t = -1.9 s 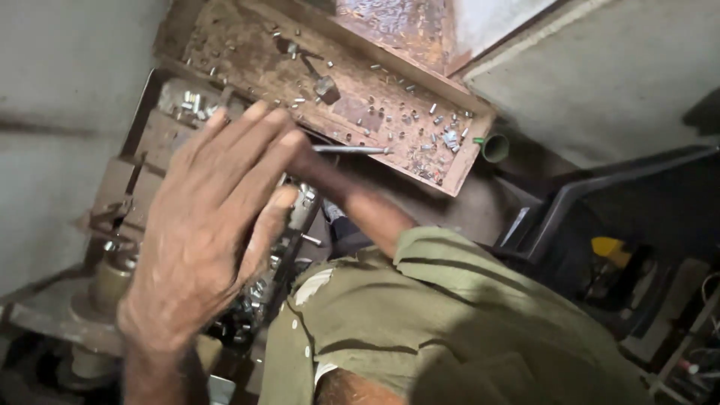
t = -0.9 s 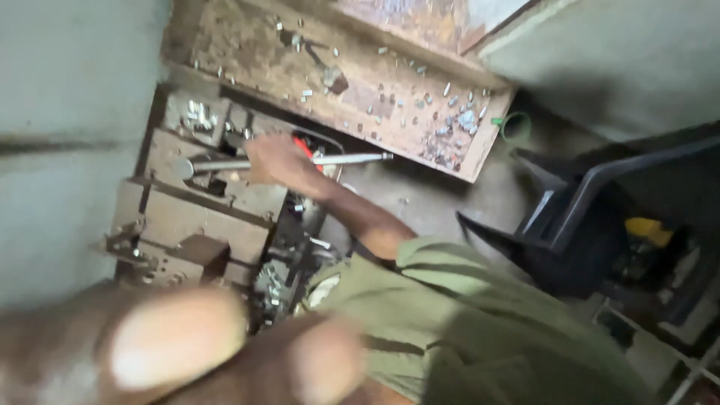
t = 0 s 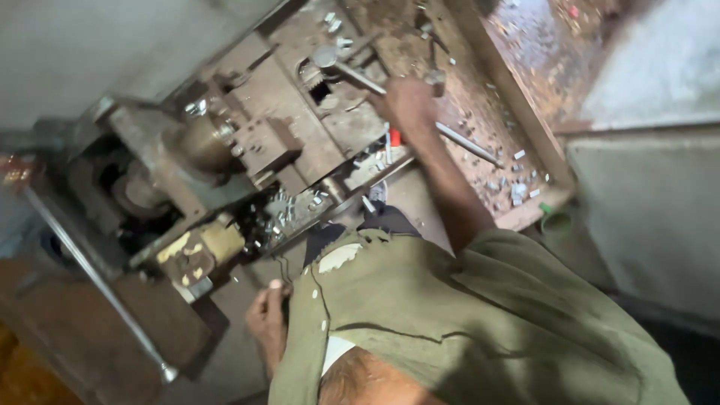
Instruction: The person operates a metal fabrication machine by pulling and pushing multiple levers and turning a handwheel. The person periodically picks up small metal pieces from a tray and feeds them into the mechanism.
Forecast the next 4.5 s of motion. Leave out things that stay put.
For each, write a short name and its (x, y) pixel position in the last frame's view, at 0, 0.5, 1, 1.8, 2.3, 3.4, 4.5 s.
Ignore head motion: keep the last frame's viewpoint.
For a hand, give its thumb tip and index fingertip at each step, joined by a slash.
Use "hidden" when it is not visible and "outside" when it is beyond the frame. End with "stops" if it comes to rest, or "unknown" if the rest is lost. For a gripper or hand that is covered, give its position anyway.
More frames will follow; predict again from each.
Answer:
long steel lever with red cloth tie: (96, 279) (96, 279) (96, 279) (96, 279) (96, 279) (96, 279) (163, 297)
round metal handwheel: (343, 202) (343, 202) (343, 202) hidden hidden hidden (393, 204)
left hand: (273, 285)/(285, 292) (290, 267)/(297, 270) (247, 271)/(254, 267) (97, 344)/(93, 317) (55, 362)/(49, 322) (204, 244)/(195, 231) (218, 402)/(216, 383)
right hand: (366, 98)/(395, 101) (433, 100)/(460, 107) (443, 111)/(472, 119) (539, 137)/(554, 149) (575, 174)/(585, 186) (563, 124)/(594, 108) (410, 204)/(403, 195)

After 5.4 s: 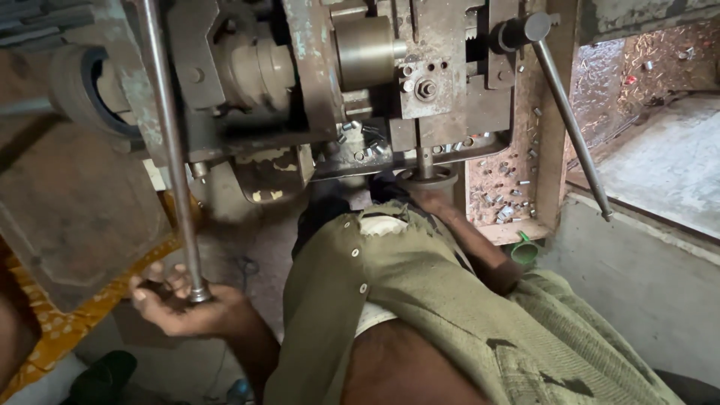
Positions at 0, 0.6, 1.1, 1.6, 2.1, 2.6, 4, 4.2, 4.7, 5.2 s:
long steel lever with red cloth tie: (172, 141) (190, 167) (162, 185) (142, 188) (145, 191) (149, 196) (153, 197) (153, 199) (158, 193) (187, 178)
round metal handwheel: (426, 178) (432, 183) (437, 191) (437, 194) (437, 197) (438, 198) (439, 198) (439, 197) (443, 196) (457, 193)
left hand: (175, 282)/(141, 291) (209, 296)/(182, 305) (108, 360)/(118, 332) (82, 355)/(82, 342) (77, 356)/(71, 337) (85, 362)/(78, 343) (93, 364)/(76, 348) (94, 366)/(75, 351) (102, 373)/(80, 343) (123, 338)/(101, 332)
right hand: (399, 185)/(393, 175) (405, 189)/(397, 177) (409, 197)/(407, 189) (421, 221)/(416, 222) (415, 220)/(414, 224) (458, 212)/(456, 216) (488, 191)/(467, 216) (489, 189)/(468, 216) (488, 181)/(471, 205) (455, 189)/(455, 185)

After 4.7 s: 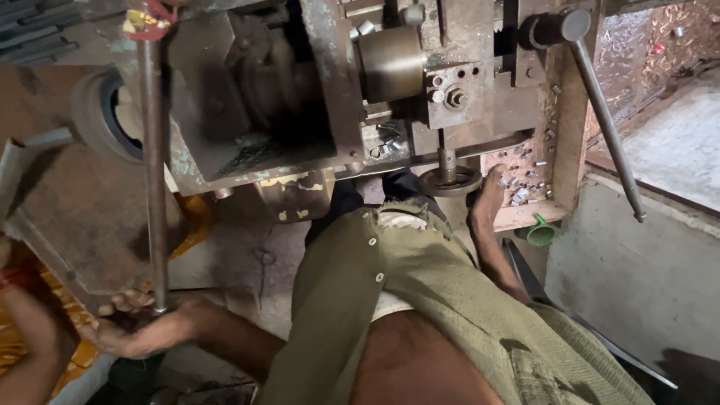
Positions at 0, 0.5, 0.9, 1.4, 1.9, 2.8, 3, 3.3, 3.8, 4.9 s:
long steel lever with red cloth tie: (155, 169) (185, 155) (197, 154) (177, 173) (173, 172) (167, 178) (166, 174) (163, 177) (186, 178) (159, 176)
round metal handwheel: (451, 180) (465, 177) (467, 176) (461, 180) (460, 183) (457, 185) stops
left hand: (104, 352)/(80, 321) (124, 319)/(101, 312) (130, 314)/(124, 296) (119, 342)/(105, 325) (121, 342)/(99, 322) (118, 348)/(99, 323) (136, 346)/(104, 322) (119, 350)/(99, 324) (146, 343)/(150, 312) (110, 337)/(85, 327)
right hand: (499, 166)/(480, 190) (464, 173)/(463, 168) (458, 185)/(452, 172) (432, 198)/(437, 202) (459, 191)/(452, 201) (483, 181)/(469, 201) (418, 193)/(430, 196) (462, 200)/(452, 205) (435, 187)/(431, 185) (501, 176)/(477, 201)

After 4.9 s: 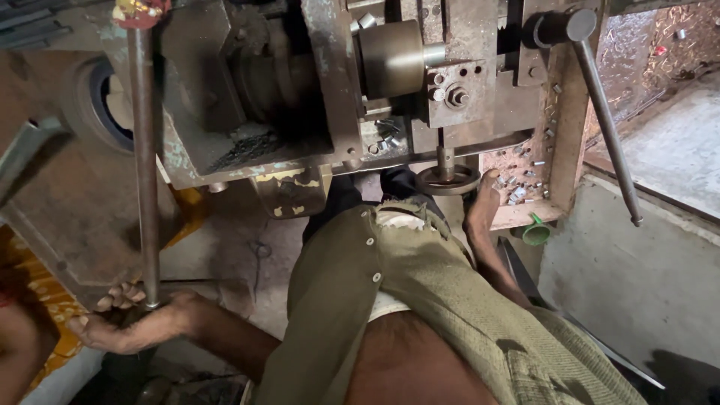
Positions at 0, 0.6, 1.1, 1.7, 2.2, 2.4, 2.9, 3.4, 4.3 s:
left hand: (92, 324)/(67, 314) (92, 323)/(70, 313) (96, 339)/(81, 306) (141, 326)/(98, 310) (90, 328)/(69, 318) (90, 327)/(68, 317) (93, 326)/(67, 320) (91, 324)/(63, 314) (86, 334)/(69, 312)
right hand: (496, 170)/(471, 195) (446, 184)/(445, 200) (432, 203)/(427, 202) (426, 200)/(429, 210) (466, 181)/(451, 193) (493, 175)/(462, 189) (497, 167)/(479, 189) (426, 182)/(425, 172) (455, 191)/(441, 197)

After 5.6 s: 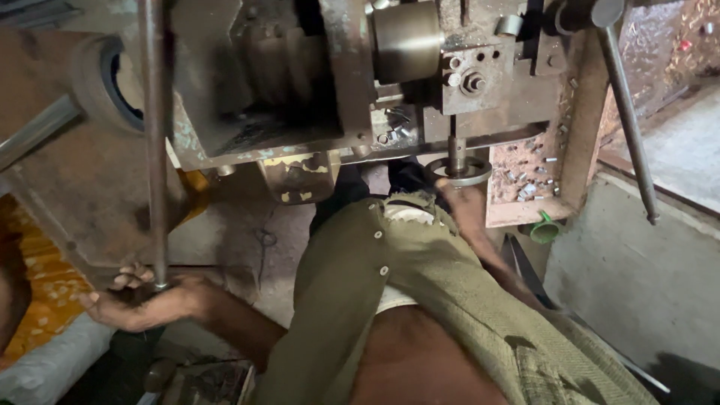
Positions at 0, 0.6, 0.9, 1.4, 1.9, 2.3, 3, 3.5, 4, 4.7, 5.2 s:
long steel lever with red cloth tie: (156, 137) (180, 140) (169, 146) (163, 147) (164, 145) (165, 145) (171, 142) (158, 140) (162, 143) (158, 142) (163, 137)
left hand: (101, 308)/(80, 290) (128, 309)/(110, 281) (117, 317)/(107, 287) (97, 313)/(86, 293) (103, 315)/(83, 293) (102, 318)/(88, 288) (153, 303)/(111, 315) (91, 311)/(80, 285) (100, 316)/(88, 283) (104, 322)/(84, 284) (106, 309)/(86, 278)
right hand: (443, 184)/(442, 193) (436, 185)/(426, 180) (433, 179)/(432, 174) (440, 195)/(445, 180) (512, 169)/(490, 193) (492, 176)/(471, 192) (433, 184)/(429, 175) (461, 191)/(454, 189) (492, 172)/(468, 182) (504, 162)/(480, 185) (471, 177)/(469, 176)

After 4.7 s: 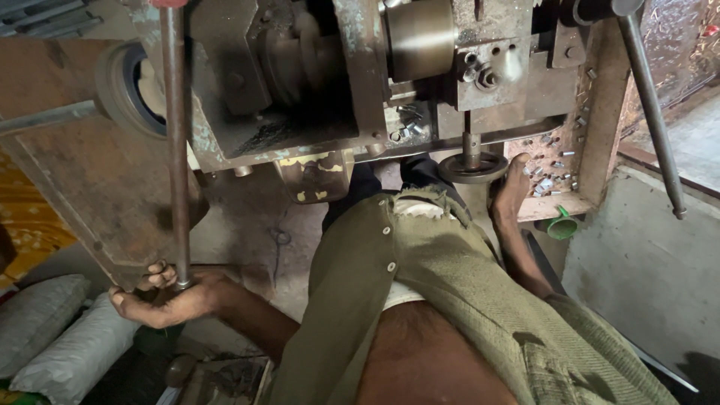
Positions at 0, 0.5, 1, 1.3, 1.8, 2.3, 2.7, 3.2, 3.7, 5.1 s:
long steel lever with red cloth tie: (178, 143) (182, 138) (194, 141) (179, 141) stops
left hand: (129, 317)/(111, 281) (132, 304)/(112, 274) (168, 295)/(134, 307) (129, 309)/(110, 280) (154, 297)/(120, 291) (158, 286)/(121, 294) (156, 290)/(122, 291) (175, 270)/(127, 301) (148, 301)/(111, 290) (160, 287)/(120, 290)
right hand: (523, 157)/(498, 180) (488, 173)/(486, 171) (464, 180)/(457, 172) (485, 185)/(474, 194) (513, 168)/(490, 163) (528, 160)/(502, 180) (440, 177)/(447, 173) (447, 181)/(442, 178) (467, 184)/(457, 183) (457, 174)/(456, 185)

